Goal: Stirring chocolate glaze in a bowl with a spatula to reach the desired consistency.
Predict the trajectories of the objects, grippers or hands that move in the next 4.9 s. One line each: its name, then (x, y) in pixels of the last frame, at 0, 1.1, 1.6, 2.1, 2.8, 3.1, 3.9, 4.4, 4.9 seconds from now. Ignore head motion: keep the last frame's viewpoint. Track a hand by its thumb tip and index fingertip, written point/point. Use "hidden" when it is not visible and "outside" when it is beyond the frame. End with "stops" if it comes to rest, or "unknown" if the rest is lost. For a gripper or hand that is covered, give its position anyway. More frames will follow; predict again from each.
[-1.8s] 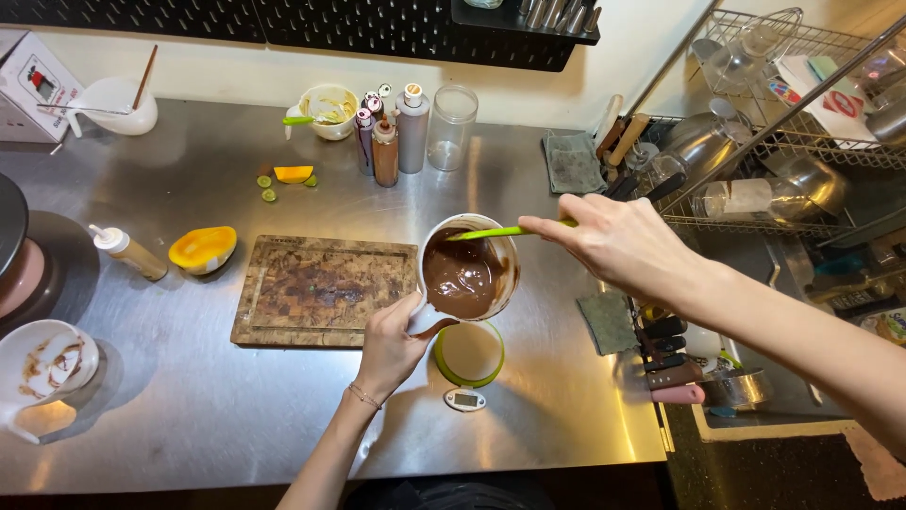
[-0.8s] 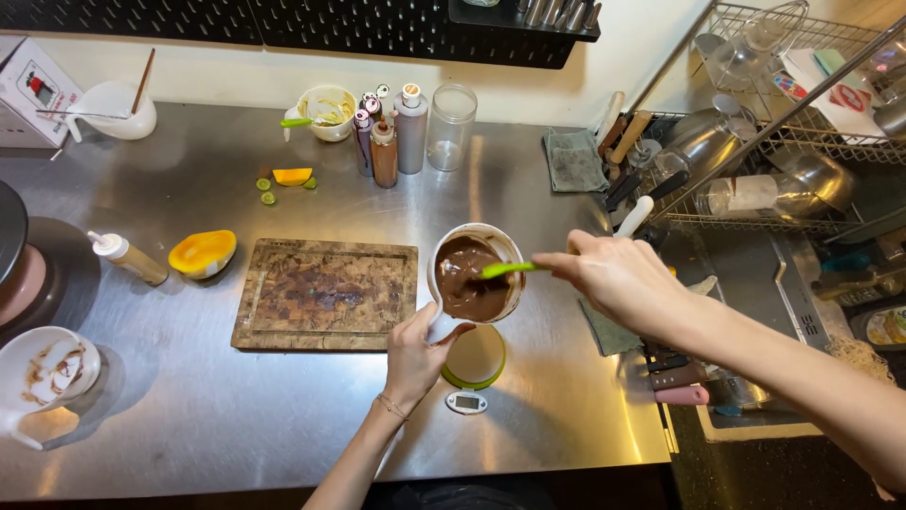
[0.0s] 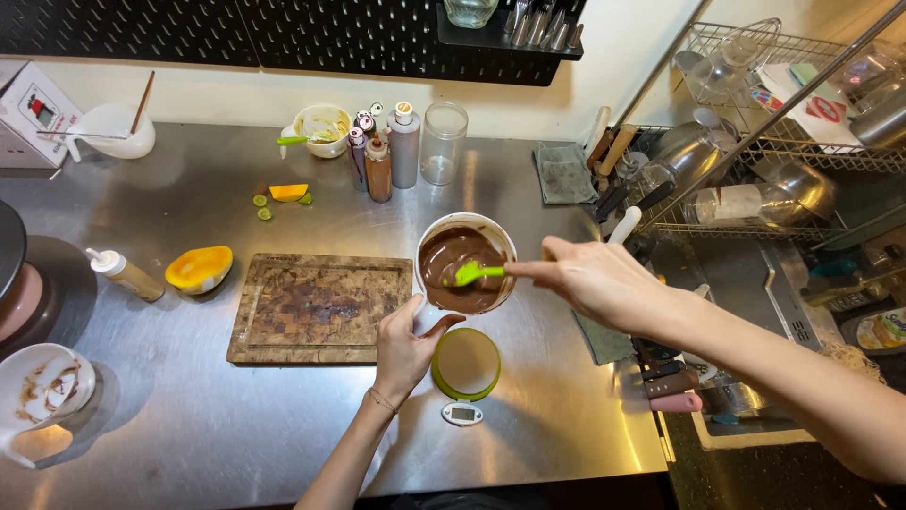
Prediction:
white jug of chocolate glaze: (466, 264) (466, 303) (289, 351) outside outside outside outside outside outside
green spatula: (498, 271) (459, 323) (345, 364) outside outside outside outside outside outside
left hand: (459, 319)/(430, 325) (453, 342)/(423, 339) (319, 404)/(275, 445) outside outside outside outside outside outside
right hand: (544, 268)/(520, 262) (488, 307)/(507, 316) (363, 347)/(409, 335) outside outside outside outside outside outside

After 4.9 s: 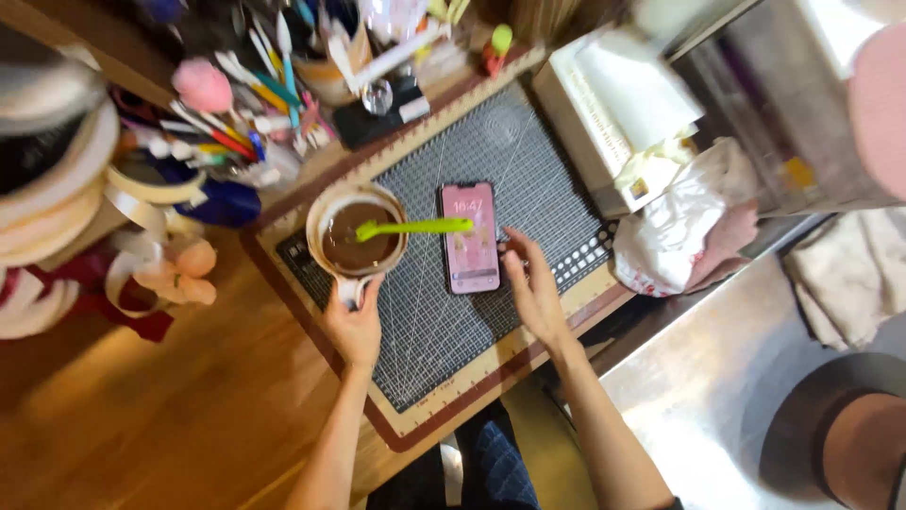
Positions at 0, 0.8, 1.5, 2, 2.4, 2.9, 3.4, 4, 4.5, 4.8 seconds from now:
white jug of chocolate glaze: (357, 231) outside outside outside outside outside outside outside outside outside
green spatula: (415, 227) outside outside outside outside outside outside outside outside outside
left hand: (387, 278)/(368, 289) outside outside outside outside outside outside outside outside outside
right hand: (506, 256)/(504, 229) outside outside outside outside outside outside outside outside outside

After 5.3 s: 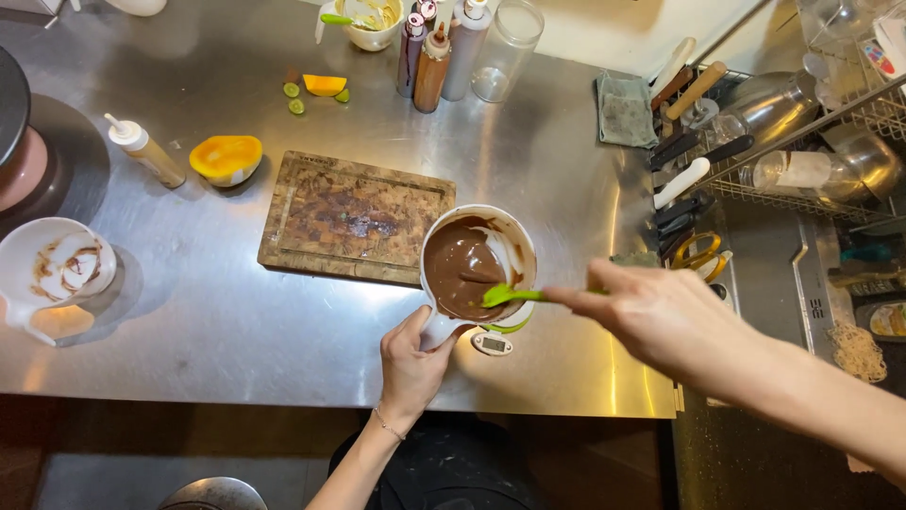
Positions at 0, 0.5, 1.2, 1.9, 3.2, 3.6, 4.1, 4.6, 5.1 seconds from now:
white jug of chocolate glaze: (478, 265) (477, 261) (481, 261) (481, 260) outside outside outside outside outside
green spatula: (521, 295) (527, 277) (513, 294) (537, 308) outside outside outside outside outside
left hand: (464, 327)/(424, 345) (464, 322)/(425, 342) (426, 323)/(420, 340) (420, 336)/(416, 356) (16, 480)/outside outside outside outside outside
right hand: (620, 306)/(540, 285) (630, 286)/(552, 266) (585, 310)/(520, 283) (579, 319)/(541, 311) outside outside outside outside outside

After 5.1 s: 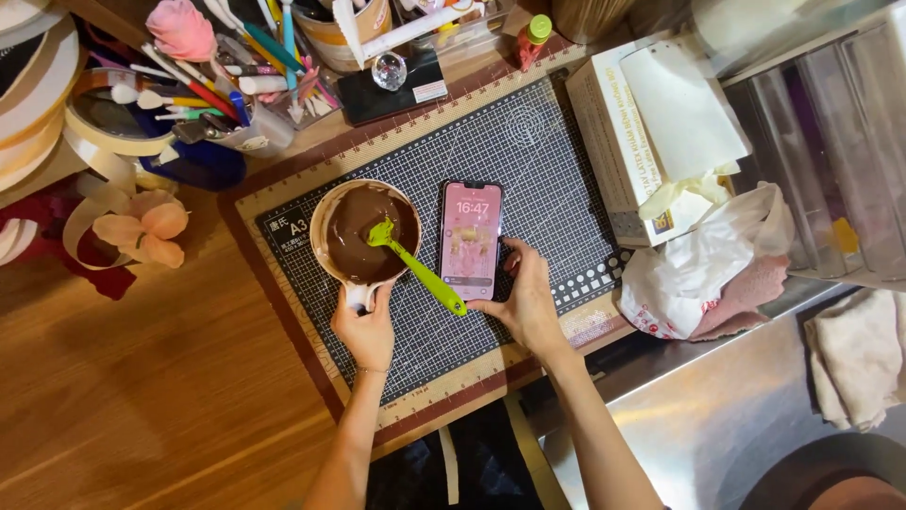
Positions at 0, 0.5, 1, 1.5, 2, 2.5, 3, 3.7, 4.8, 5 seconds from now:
white jug of chocolate glaze: (365, 232) (360, 232) (359, 230) (362, 226) (361, 227) (360, 227) (362, 228) (358, 252) outside outside
green spatula: (418, 269) (412, 264) (411, 261) (415, 257) (413, 257) (414, 257) (416, 259) (388, 284) outside outside
left hand: (393, 276)/(375, 287) (391, 272)/(372, 289) (392, 272)/(374, 285) (394, 271)/(372, 273) (393, 271)/(371, 274) (393, 271)/(372, 274) (396, 271)/(373, 284) (382, 303)/(370, 314) outside outside
right hand: (463, 308)/(508, 241) (507, 245)/(521, 224) (477, 256)/(485, 221) (468, 241)/(469, 207) (505, 260)/(514, 227) (495, 260)/(509, 222) (499, 260)/(513, 223) (373, 311)/(375, 294) outside outside

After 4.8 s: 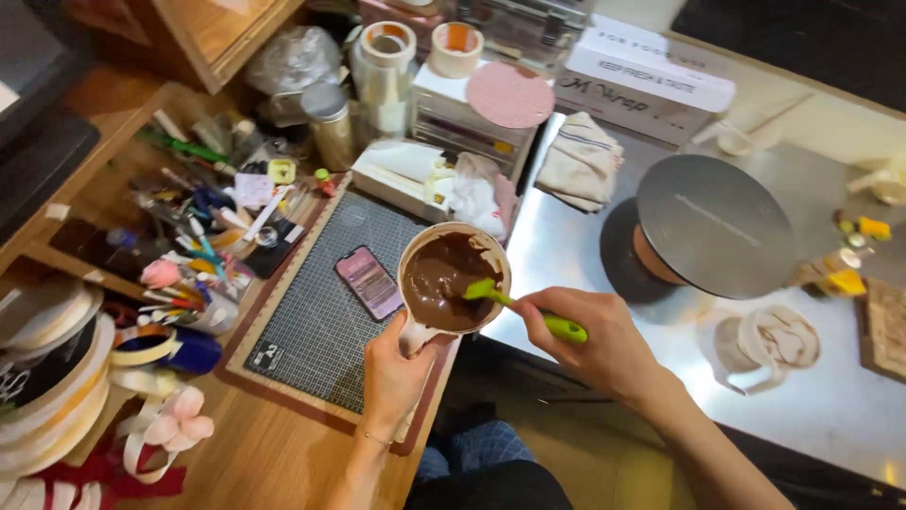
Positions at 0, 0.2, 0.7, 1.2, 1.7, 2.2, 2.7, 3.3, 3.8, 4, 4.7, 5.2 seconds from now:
white jug of chocolate glaze: (453, 279) (524, 290) (696, 332) outside outside (901, 436) (901, 436) (901, 436) outside outside outside outside
green spatula: (521, 307) (591, 324) (792, 384) outside outside outside outside outside outside outside outside outside
empty white jug with chocolate smears: (776, 340) (776, 340) (776, 340) (776, 340) (776, 340) (833, 336) outside outside stops
left hand: (445, 336)/(433, 328) (518, 348)/(497, 336) (685, 383)/(668, 369) outside (875, 459)/(845, 428) (804, 381)/(783, 383) (904, 293)/(899, 276) (889, 305)/outside (889, 439)/(871, 424) outside/(891, 424) outside outside
right hand: (521, 314)/(523, 314) (596, 337)/(587, 325) (790, 394)/(781, 383) outside outside outside outside outside outside outside outside outside

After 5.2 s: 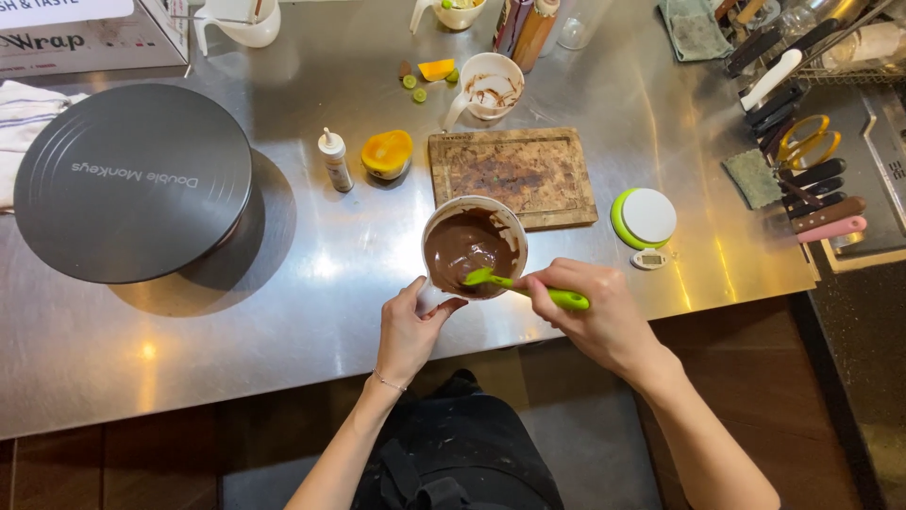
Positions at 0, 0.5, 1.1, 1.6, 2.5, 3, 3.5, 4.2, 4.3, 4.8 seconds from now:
white jug of chocolate glaze: (474, 248) (472, 243) (472, 254) (461, 262) (477, 264) (475, 256) (472, 251) (477, 256) stops
green spatula: (524, 288) (516, 273) (529, 268) (548, 270) (529, 310) (528, 298) (510, 296) (534, 287) (538, 290) (539, 276)
left hand: (466, 300)/(440, 310) (458, 297)/(432, 302) (452, 305)/(423, 310) (451, 315)/(423, 322) (471, 317)/(438, 326) (468, 307)/(435, 318) (470, 300)/(442, 309) (461, 309)/(434, 314) (460, 310)/(433, 315) (471, 304)/(443, 308)
right hand: (529, 275)/(523, 294) (518, 264)/(512, 279) (530, 252)/(528, 273) (553, 246)/(549, 275) (531, 308)/(522, 314) (529, 297)/(519, 299) (507, 293)/(501, 295) (554, 269)/(529, 281) (561, 269)/(533, 283) (564, 270)/(544, 277)

